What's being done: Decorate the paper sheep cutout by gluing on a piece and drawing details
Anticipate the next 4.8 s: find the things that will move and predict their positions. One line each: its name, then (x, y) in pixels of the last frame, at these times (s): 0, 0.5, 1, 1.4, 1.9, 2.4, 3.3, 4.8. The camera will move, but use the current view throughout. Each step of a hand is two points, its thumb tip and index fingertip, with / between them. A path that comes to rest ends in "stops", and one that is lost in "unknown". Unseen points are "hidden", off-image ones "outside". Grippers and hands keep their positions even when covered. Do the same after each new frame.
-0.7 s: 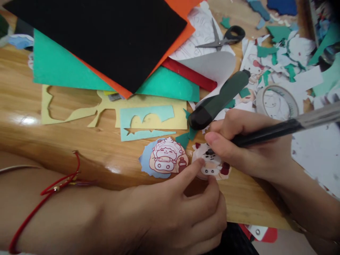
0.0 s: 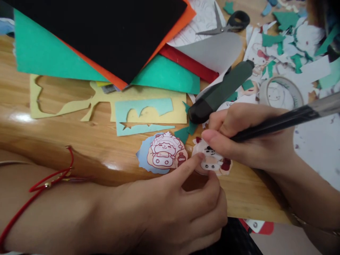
black pen with translucent end: (282, 122) (275, 129) (278, 127) (281, 125) stops
right hand: (201, 141)/(234, 152) (199, 142)/(231, 154) (203, 140)/(232, 153) (205, 135)/(236, 151) (208, 131)/(236, 149) (206, 134)/(237, 151) (210, 129)/(242, 148) (212, 132)/(241, 147)

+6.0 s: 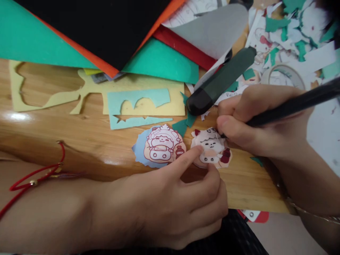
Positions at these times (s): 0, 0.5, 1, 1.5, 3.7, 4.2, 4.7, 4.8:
black pen with translucent end: (287, 108) (294, 108) (291, 111) (306, 98) hidden hidden (280, 142) (278, 142)
left hand: (194, 205)/(218, 198) (196, 208)/(218, 198) (195, 207)/(219, 199) (192, 207)/(219, 200) (188, 209)/(215, 197) (188, 206)/(217, 197) stops
right hand: (216, 121)/(251, 135) (214, 123)/(256, 135) (214, 124)/(250, 138) (230, 114)/(267, 129) unknown

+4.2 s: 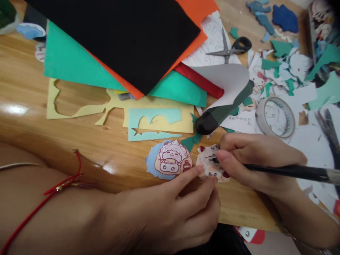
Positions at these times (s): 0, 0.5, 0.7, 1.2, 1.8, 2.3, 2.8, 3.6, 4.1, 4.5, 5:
black pen with translucent end: hidden (273, 168) (272, 168) (269, 170) (275, 162) (290, 158) (293, 158) (290, 158) (291, 159) (290, 162) (291, 164)

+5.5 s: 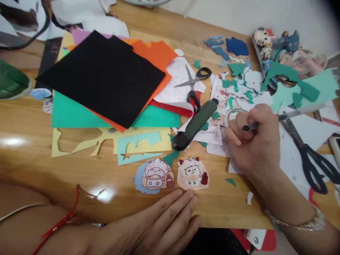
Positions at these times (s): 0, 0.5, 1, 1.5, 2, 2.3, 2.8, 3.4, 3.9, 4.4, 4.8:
black pen with translucent end: (282, 117) (288, 115) (288, 115) (284, 124) (266, 148) (269, 144) (269, 148) (259, 152) (242, 172) (237, 181) (233, 182)
left hand: (169, 243)/(196, 223) (177, 229)/(199, 220) (178, 228)/(199, 221) (179, 227)/(201, 220) (178, 227)/(200, 221) (178, 229)/(200, 221) (179, 228)/(201, 220) (178, 228)/(200, 220) (180, 228)/(200, 218) (180, 228)/(199, 220) (176, 228)/(197, 219)
right hand: (243, 110)/(262, 129) (244, 112)/(262, 130) (243, 112)/(262, 132) (227, 128)/(241, 138) (203, 147)/(220, 155) (204, 144)/(222, 155) (203, 149)/(231, 163) (195, 161)/(215, 169) (186, 163)/(212, 183) (187, 164)/(207, 180) (187, 167)/(204, 180)

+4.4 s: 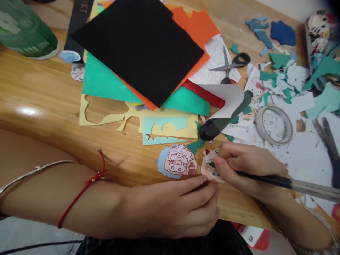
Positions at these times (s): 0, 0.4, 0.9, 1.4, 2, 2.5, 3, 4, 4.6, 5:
black pen with translucent end: (279, 181) (273, 181) (270, 182) (268, 182) (267, 182) (267, 182) (265, 187) hidden (263, 183) (263, 181)
left hand: (199, 216)/(217, 211) (196, 215)/(216, 211) (196, 215)/(217, 211) (195, 215)/(216, 211) (195, 215)/(216, 211) (198, 214)/(216, 211) (198, 216)/(218, 209) (195, 215)/(217, 210) (194, 213)/(218, 210) (192, 212)/(216, 211)

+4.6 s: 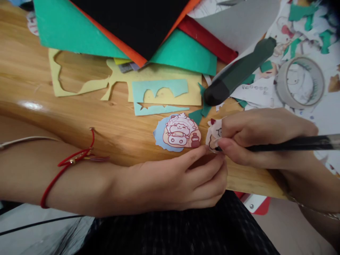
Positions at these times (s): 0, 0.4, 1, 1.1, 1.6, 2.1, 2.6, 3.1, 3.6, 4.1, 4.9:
black pen with translucent end: (291, 145) (290, 143) (289, 144) (289, 146) (297, 143) (319, 138) (315, 151) (319, 152) (320, 148) stops
left hand: (199, 185)/(225, 182) (197, 184)/(223, 183) (198, 185)/(225, 183) (197, 184)/(224, 183) (198, 184)/(224, 182) (202, 194)/(225, 183) (204, 189)/(229, 181) (207, 187)/(231, 181) (206, 186)/(230, 182) stops
right hand: (217, 136)/(237, 149) (220, 135)/(245, 150) (220, 137)/(233, 153) (219, 139)/(234, 155) (231, 135)/(266, 151) (248, 130)/(272, 149) (226, 141)/(255, 156) (226, 142)/(266, 157) (230, 142)/(277, 157) (234, 143)/(280, 157) (236, 145)/(279, 158)

